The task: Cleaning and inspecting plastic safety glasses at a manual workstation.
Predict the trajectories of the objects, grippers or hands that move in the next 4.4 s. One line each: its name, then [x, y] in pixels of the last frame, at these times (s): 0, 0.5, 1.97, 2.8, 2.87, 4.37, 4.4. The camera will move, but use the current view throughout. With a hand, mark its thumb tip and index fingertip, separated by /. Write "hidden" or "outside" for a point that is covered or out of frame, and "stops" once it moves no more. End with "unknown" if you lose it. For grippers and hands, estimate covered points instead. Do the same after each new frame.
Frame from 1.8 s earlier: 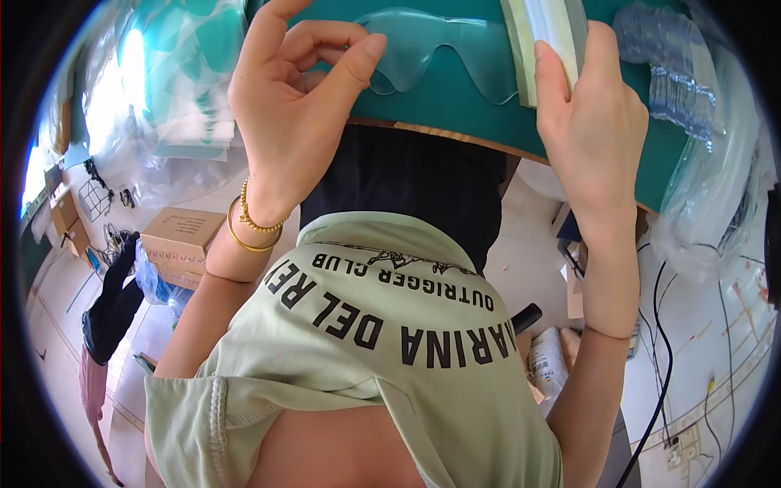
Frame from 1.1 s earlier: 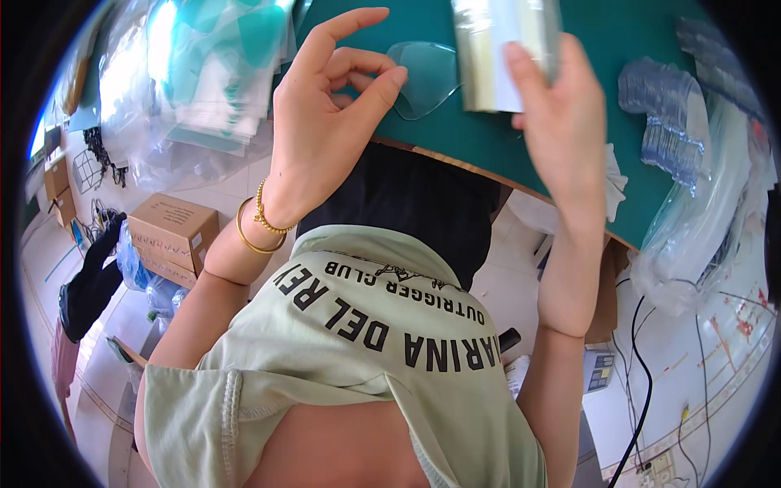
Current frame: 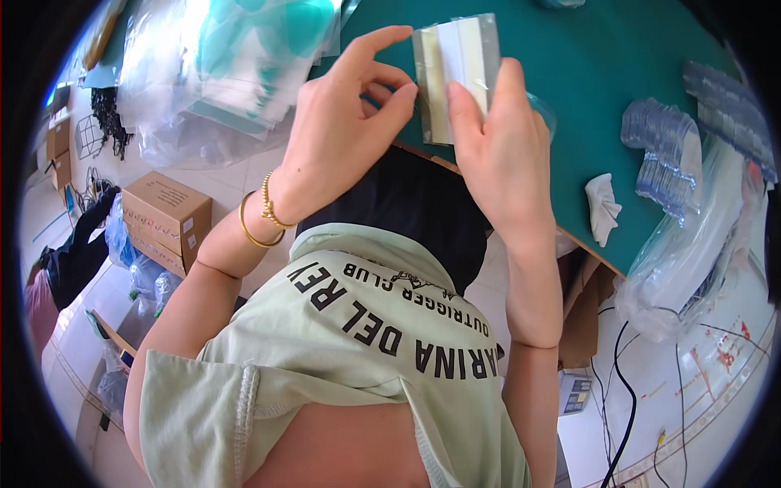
yellow and white squeegee card: [458, 78] [519, 80] [622, 69] stops
clear goggle lens: [544, 115] [544, 115] [544, 115] [484, 98] [487, 95] [491, 109] [491, 109]
white wiping cloth: [602, 207] [602, 207] [598, 195] [438, 103] [428, 94] [622, 211] [622, 211]
clear backing sheet with green films: [259, 51] [259, 51] [259, 51] [259, 51] [259, 51] outside outside
left hand: [408, 92]/[407, 36] [399, 63]/[414, 31] [406, 86]/[432, 29] [423, 133]/[447, 67] [424, 132]/[447, 66] [208, 28]/[196, 5] [213, 27]/[208, 5]
right hand: [460, 86]/[490, 93] [534, 87]/[537, 96] [587, 178]/[600, 156] [454, 116]/[460, 109] [443, 113]/[450, 109] [341, 1]/outside outside

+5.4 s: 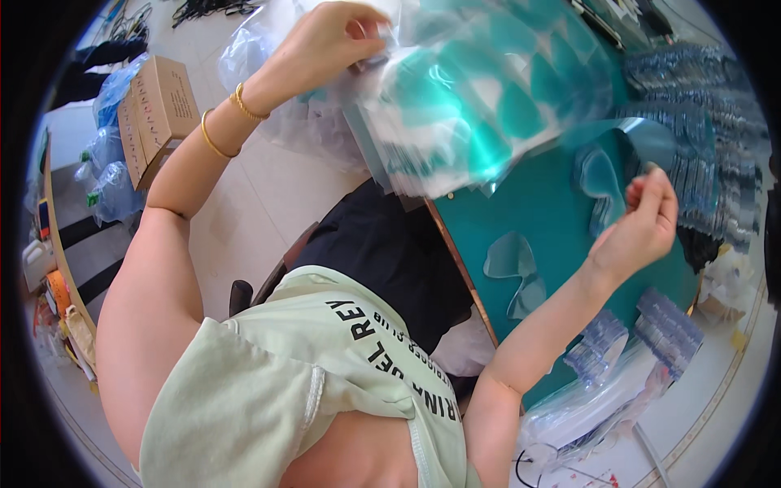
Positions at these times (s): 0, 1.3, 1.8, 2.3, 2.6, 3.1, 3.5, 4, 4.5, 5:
lens-shaped protective film: [616, 134] [477, 329] [456, 343] [466, 307] [475, 339] [465, 354] [478, 315] [517, 297] [518, 270] [524, 268]
clear backing sheet with green films: [488, 85] [416, 110] stops
left hand: [385, 41]/[385, 22] [462, 297]/[463, 287] [440, 304]/[444, 311] [440, 310]/[442, 300] [446, 321]/[449, 310] [428, 325]/[429, 330] [438, 318]/[439, 316] [495, 258]/[509, 251] [500, 233]/[521, 205] [500, 231]/[522, 201]
right hand: [658, 169]/[648, 164] [512, 360]/[506, 359] [507, 378]/[494, 369] [489, 286]/[494, 298] [508, 304]/[509, 316] [510, 340]/[493, 354] [510, 283]/[512, 297] [535, 345]/[529, 345] [538, 316]/[526, 321] unknown

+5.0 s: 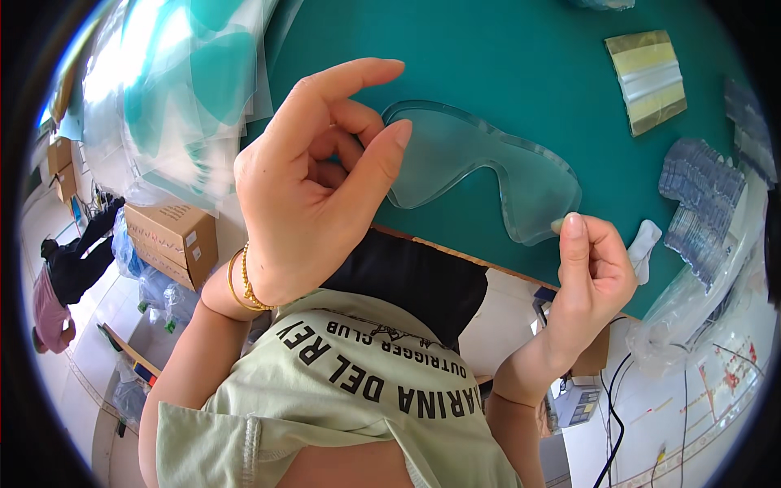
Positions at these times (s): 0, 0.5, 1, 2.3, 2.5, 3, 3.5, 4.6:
yellow and white squeegee card: [647, 81] [647, 81] [624, 79] [617, 230] [605, 210] [628, 240] [582, 195] [644, 179]
lens-shaped protective film: [483, 163] [492, 162] [495, 159] [511, 161] [512, 158] [520, 160] [504, 201] [503, 148]
left hand: [392, 137]/[385, 67] [403, 132]/[400, 76] [417, 127]/[423, 71] [429, 132]/[433, 74] [433, 123]/[437, 64] [431, 128]/[437, 65] [458, 173]/[443, 38] [422, 120]/[409, 39]

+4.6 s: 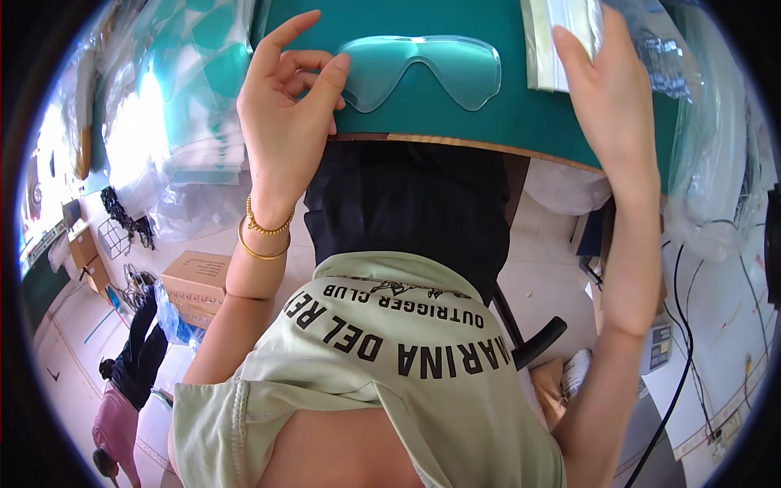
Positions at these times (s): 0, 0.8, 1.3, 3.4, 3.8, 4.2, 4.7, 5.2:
yellow and white squeegee card: [563, 37] [561, 71] [561, 71] [521, 69] [474, 35] [430, 34] [410, 26] [389, 37]
lens-shaped protective film: [419, 60] [409, 68] [401, 85] [392, 68] [379, 72] [367, 84] [324, 81] [307, 88]
left hand: [347, 63]/[320, 22] [340, 71]/[311, 28] [351, 105]/[258, 24] [375, 58]/[302, 10] [320, 75]/[282, 28] [308, 86]/[284, 41] [297, 106]/[219, 56] [294, 107]/[217, 54]
right hand: [560, 41]/[585, 21] [515, 97]/[541, 88] [478, 102]/[515, 70] [510, 60]/[544, 54] [459, 20]/[485, 9] [411, 29]/[440, 7] [394, 17]/outside [386, 24]/[417, 5]

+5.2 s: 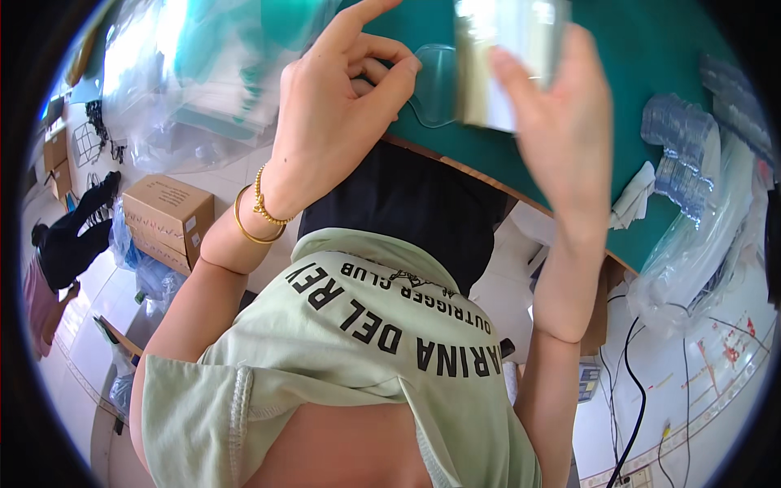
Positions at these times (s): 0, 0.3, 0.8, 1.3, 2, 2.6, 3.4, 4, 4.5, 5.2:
yellow and white squeegee card: [510, 61] [529, 59] [609, 74] [653, 98] [714, 171] [603, 57] stops
clear goggle lens: [439, 83] [439, 83] [439, 83] [505, 81] outside hidden hidden hidden hidden hidden
clear goggle lens: hidden hidden hidden hidden hidden [691, 133] [499, 91] [462, 84] [468, 78] [498, 90]
white wiping cloth: [632, 196] [632, 196] [632, 196] [632, 196] [632, 196] [632, 196] [622, 193] [492, 71] [466, 87] [570, 136]
left hand: [414, 96]/outside [418, 65]/[398, 1] [379, 55]/[387, 23] [460, 47]/[473, 14] outside [469, 53]/[489, 19] [434, 99]/[445, 19] [423, 118]/[449, 48] [440, 123]/[445, 46] [422, 121]/[449, 50]
right hand: [512, 45]/[539, 38] [512, 48]/[545, 42] [621, 64]/[617, 52] [677, 101]/[670, 75] [690, 146]/[682, 125] [703, 168]/[712, 150] [639, 183]/[652, 173] [500, 73]/[507, 68] [479, 109]/[474, 106] [567, 133]/[575, 136]

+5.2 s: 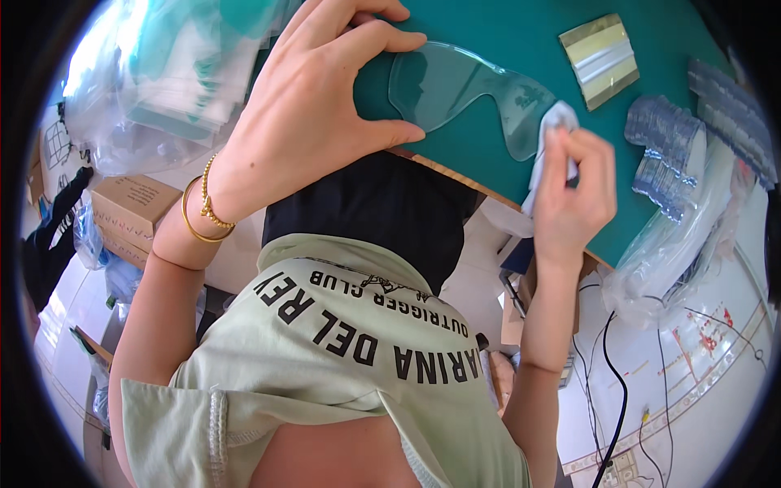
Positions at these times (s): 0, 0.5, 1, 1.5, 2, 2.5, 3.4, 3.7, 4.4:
clear goggle lens: [481, 90] [487, 94] [248, 156] stops
lens-shaped protective film: hidden hidden hidden hidden hidden hidden [402, 226] [448, 271] [459, 304]
white wiping cloth: [553, 134] [550, 120] [593, 202] stops
clear backing sheet with green films: [201, 55] [201, 55] [201, 55] outside outside outside [160, 65] stops
left hand: [393, 120]/[425, 42] [400, 114]/[427, 36] [175, 61]/[159, 23] unknown
right hand: [551, 132]/[560, 136] [548, 105]/[555, 110] [641, 174]/[652, 164] unknown

